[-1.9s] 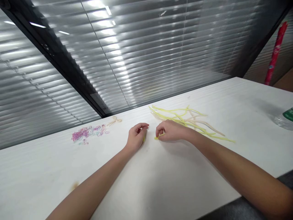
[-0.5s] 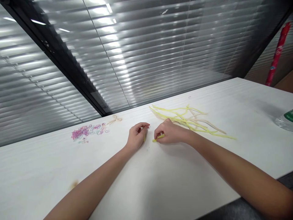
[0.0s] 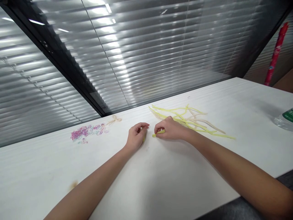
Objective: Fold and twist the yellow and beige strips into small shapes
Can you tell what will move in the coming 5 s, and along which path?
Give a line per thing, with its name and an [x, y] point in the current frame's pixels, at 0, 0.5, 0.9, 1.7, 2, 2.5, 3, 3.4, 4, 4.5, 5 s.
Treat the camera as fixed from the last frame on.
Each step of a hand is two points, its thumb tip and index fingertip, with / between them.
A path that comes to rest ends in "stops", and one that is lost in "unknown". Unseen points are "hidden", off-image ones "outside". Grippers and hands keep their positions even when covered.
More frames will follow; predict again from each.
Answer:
small rolled yellow strip: [156, 135] [157, 136] [158, 136] [158, 137] [158, 137] [158, 133] [158, 133] [158, 132] [160, 130] [159, 129] [157, 129]
right hand: [158, 136]/[158, 138] [162, 135]/[161, 138] [162, 136]/[162, 139] [164, 136]/[164, 139] [164, 136]/[164, 139] [162, 132]/[164, 135] [162, 131]/[162, 135] [163, 131]/[163, 135] [166, 129]/[165, 134] [163, 128]/[164, 132] [161, 126]/[161, 132]

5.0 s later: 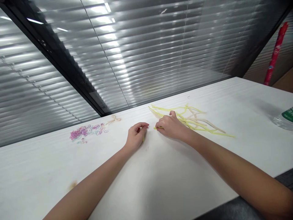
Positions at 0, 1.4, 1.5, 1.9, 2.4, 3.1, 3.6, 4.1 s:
small rolled yellow strip: [156, 128] [164, 139] [165, 141] [162, 135] [159, 133] [158, 132] [161, 132] [164, 134]
right hand: [160, 126]/[160, 132] [172, 138]/[168, 142] [173, 141]/[169, 143] [168, 135]/[164, 136] [165, 133]/[161, 136] [163, 133]/[159, 135] [169, 131]/[165, 136] [173, 133]/[170, 137]

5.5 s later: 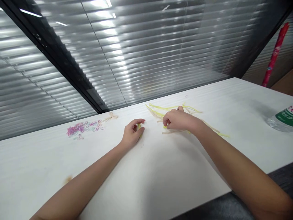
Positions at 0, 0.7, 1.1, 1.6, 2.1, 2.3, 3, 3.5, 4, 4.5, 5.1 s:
folded yellow strip: [139, 127] [143, 134] [144, 132] hidden hidden hidden hidden hidden hidden hidden hidden
long yellow strip: [173, 108] [173, 108] [173, 108] [173, 108] [173, 108] [173, 108] [173, 108] [173, 110] [161, 113] [160, 115] [166, 111]
left hand: [144, 128]/[145, 122] [143, 127]/[141, 124] [142, 135]/[143, 133] unknown
right hand: [171, 126]/[168, 129] [158, 113]/[154, 113] [161, 114]/[157, 116] [161, 117]/[158, 119] [173, 110]/[167, 109] [177, 108]/[171, 107] [174, 115]/[175, 113] [176, 110]/[176, 112] [168, 112]/[167, 113] [167, 113]/[166, 113] [172, 109]/[168, 104]

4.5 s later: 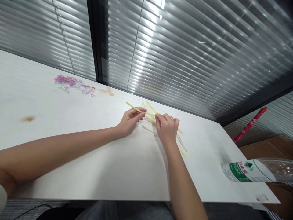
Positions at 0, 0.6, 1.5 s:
long yellow strip: [151, 114] [157, 114] [161, 115]
left hand: [145, 114]/[146, 112] [147, 115]/[148, 116] [150, 119]/[147, 126]
right hand: [157, 117]/[156, 116] [162, 115]/[162, 110] [163, 116]/[161, 112]

